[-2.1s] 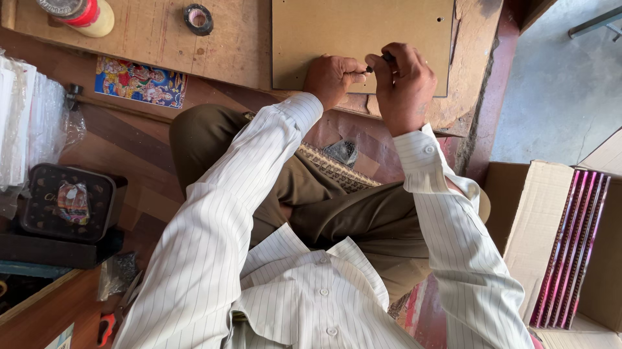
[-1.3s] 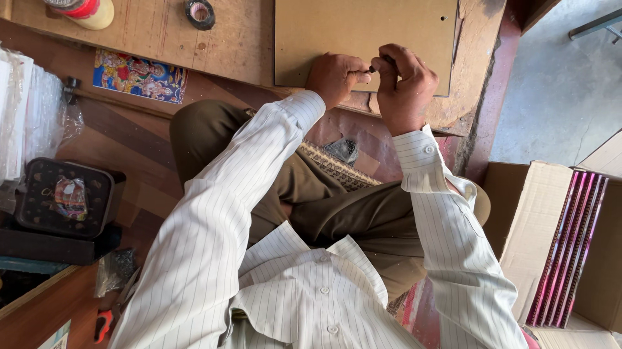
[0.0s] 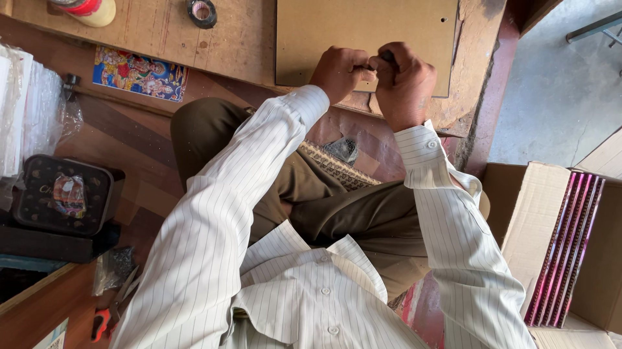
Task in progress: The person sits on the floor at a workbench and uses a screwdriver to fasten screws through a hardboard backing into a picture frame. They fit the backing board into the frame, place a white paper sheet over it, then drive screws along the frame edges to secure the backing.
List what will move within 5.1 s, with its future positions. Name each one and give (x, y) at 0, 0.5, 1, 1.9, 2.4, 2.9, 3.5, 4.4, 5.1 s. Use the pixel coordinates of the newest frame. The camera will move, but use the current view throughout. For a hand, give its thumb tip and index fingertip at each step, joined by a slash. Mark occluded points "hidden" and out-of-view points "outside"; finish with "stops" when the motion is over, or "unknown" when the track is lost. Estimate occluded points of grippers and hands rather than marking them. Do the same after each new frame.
black-handled screwdriver: (382, 60) (379, 58) (379, 60) (378, 57) (380, 62) (382, 63) (377, 57) (380, 62) (398, 131)
left hand: (373, 76)/(371, 69) (373, 73)/(368, 69) (374, 76)/(368, 72) (373, 71)/(361, 73) (372, 73)/(362, 75) (373, 75)/(370, 75) (374, 72)/(371, 71) (373, 75)/(369, 73) (284, 47)/(264, 28)
right hand: (380, 57)/(382, 57) (388, 54)/(384, 39) (389, 56)/(387, 42) (387, 53)/(387, 35) (382, 62)/(385, 55) (381, 60)/(393, 61) (384, 57)/(384, 36) (379, 60)/(386, 53) (409, 102)/(408, 95)

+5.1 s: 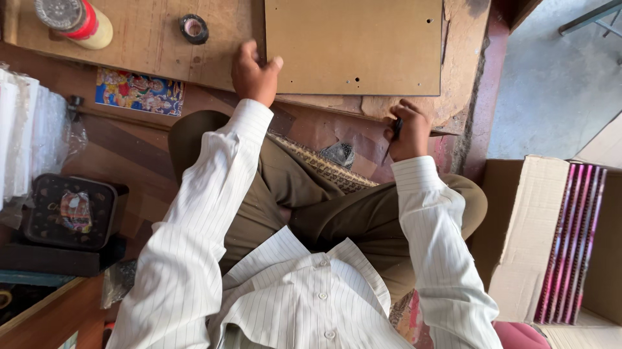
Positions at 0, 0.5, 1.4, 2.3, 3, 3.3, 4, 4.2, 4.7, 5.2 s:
picture frame with brown hardboard backing: (354, 41) (336, 41) (335, 38) (336, 32) (325, 38) (325, 38) (326, 39) (332, 33) (333, 41) (322, 44)
black-handled screwdriver: (395, 133) (418, 87) hidden (348, 140) (364, 145) (363, 146) (363, 122) (363, 119) (381, 126) (369, 133)
left hand: (278, 57)/(257, 40) (322, 107)/(304, 105) (350, 107)/(329, 106) (340, 107)/(335, 111) (341, 133)/(341, 126) (339, 138)/(339, 132) (293, 96)/(296, 91) (294, 91)/(296, 87) (315, 83)/(316, 81) (355, 99)/(358, 95)
right hand: (403, 103)/(402, 97) (398, 78)/(400, 72) (336, 152)/(342, 153) (347, 138)/(347, 135) (347, 135)/(347, 131) (345, 138)/(350, 133) (348, 110)/(345, 117) (346, 108)/(347, 115) (364, 113)/(365, 116) (356, 118)/(354, 120)

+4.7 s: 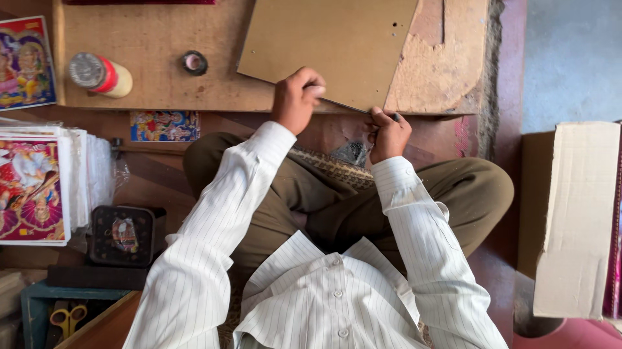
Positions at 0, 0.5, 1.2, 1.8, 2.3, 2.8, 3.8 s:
picture frame with brown hardboard backing: (330, 44) (317, 50) (315, 51) (317, 52) (323, 57) stops
black-handled screwdriver: (396, 118) (384, 127) (381, 127) (388, 125) (428, 89) (412, 76) (393, 67)
left hand: (318, 88)/(319, 86) (364, 96)/(365, 92) (364, 91)/(366, 88) (370, 86)/(372, 89) (377, 86)/(377, 86) (380, 85)/(382, 82) (386, 86)/(388, 80)
right hand: (376, 108)/(377, 111) (368, 115)/(367, 117) (368, 114)/(365, 116) (376, 113)/(375, 115) (434, 69)/(447, 44) (416, 59)/(419, 42) (396, 70)/(397, 42)

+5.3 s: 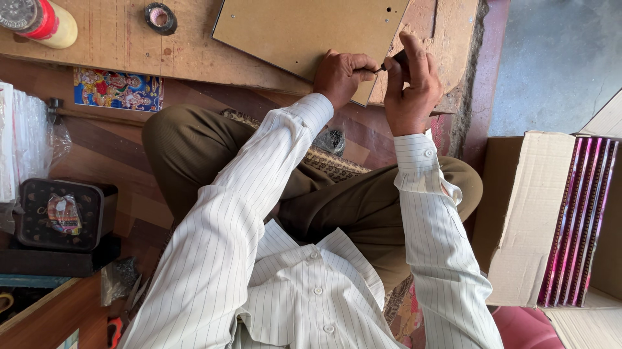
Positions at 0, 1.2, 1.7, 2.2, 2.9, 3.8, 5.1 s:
right hand: (394, 59)/(406, 36) (391, 55)/(407, 46) (384, 56)/(403, 64) (378, 53)/(399, 61) (392, 60)/(399, 45) (382, 57)/(404, 67) (389, 50)/(396, 51)

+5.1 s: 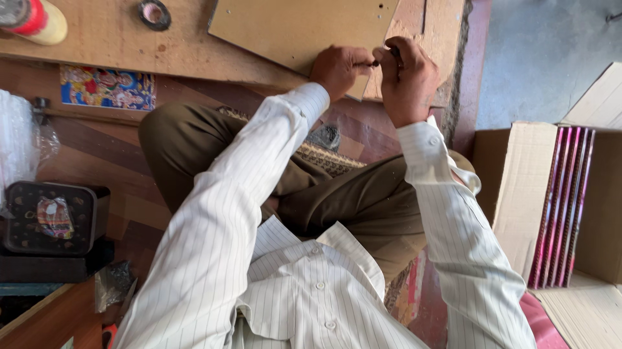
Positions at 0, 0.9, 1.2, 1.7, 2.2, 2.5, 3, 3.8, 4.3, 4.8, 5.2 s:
picture frame with brown hardboard backing: (303, 31) (303, 31) (303, 31) (303, 31) (312, 20) (312, 33) (312, 27) (314, 14) stops
black-handled screwdriver: (387, 56) (388, 53) (389, 55) (400, 54) (379, 89) (397, 80) (364, 140) (345, 113) (343, 121) (342, 136) (344, 129)
small metal screw: hidden hidden hidden hidden hidden hidden hidden hidden (327, 117) (322, 100) (318, 87)
left hand: (372, 69)/(370, 65) (372, 68)/(369, 65) (373, 71)/(372, 65) (372, 66)/(373, 59) (251, 38)/(217, 6) (260, 72)/(228, 38) (308, 89)/(310, 80) (321, 110)/(325, 102) (318, 120)/(327, 113) (315, 79)/(314, 78) (308, 65)/(311, 66)
right hand: (382, 47)/(389, 48) (388, 52)/(388, 43) (384, 51)/(394, 50) (404, 39)/(412, 46) (362, 91)/(367, 87) (392, 76)/(390, 78) (329, 137)/(333, 135) (333, 113)/(331, 109) (327, 120)/(326, 121) (343, 101)/(335, 107) (334, 104)/(329, 110)

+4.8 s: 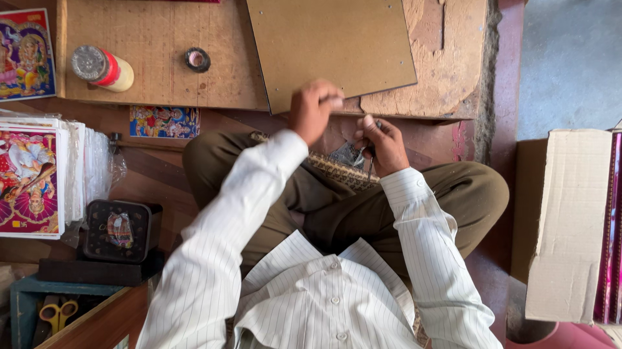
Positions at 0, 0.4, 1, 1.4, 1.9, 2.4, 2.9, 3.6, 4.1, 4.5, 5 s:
black-handled screwdriver: (369, 153) (371, 146) (374, 137) (374, 136) (373, 135) (390, 102) (370, 60) (366, 65) (373, 73) (401, 105) (395, 72)
small metal screw: (348, 120) (344, 108) (337, 88) (338, 88) hidden hidden hidden hidden hidden hidden hidden
left hand: (341, 101)/(339, 100) (334, 88)/(337, 89) (332, 83)/(334, 81) (340, 83)/(337, 81) (342, 86)/(340, 87) (344, 83)/(343, 81) (348, 81)/(349, 81) (348, 85)/(352, 87) (353, 88)/(356, 88) (354, 83)/(354, 83) (353, 83)/(356, 79)
right hand: (369, 119)/(361, 125) (359, 123)/(356, 128) (372, 124)/(367, 113) (374, 123)/(372, 112) (371, 121)/(372, 113) (386, 99)/(388, 78) (368, 49)/(369, 26) (370, 55)/(363, 33) (373, 74)/(373, 42) (404, 93)/(408, 72) (392, 75)/(401, 43)

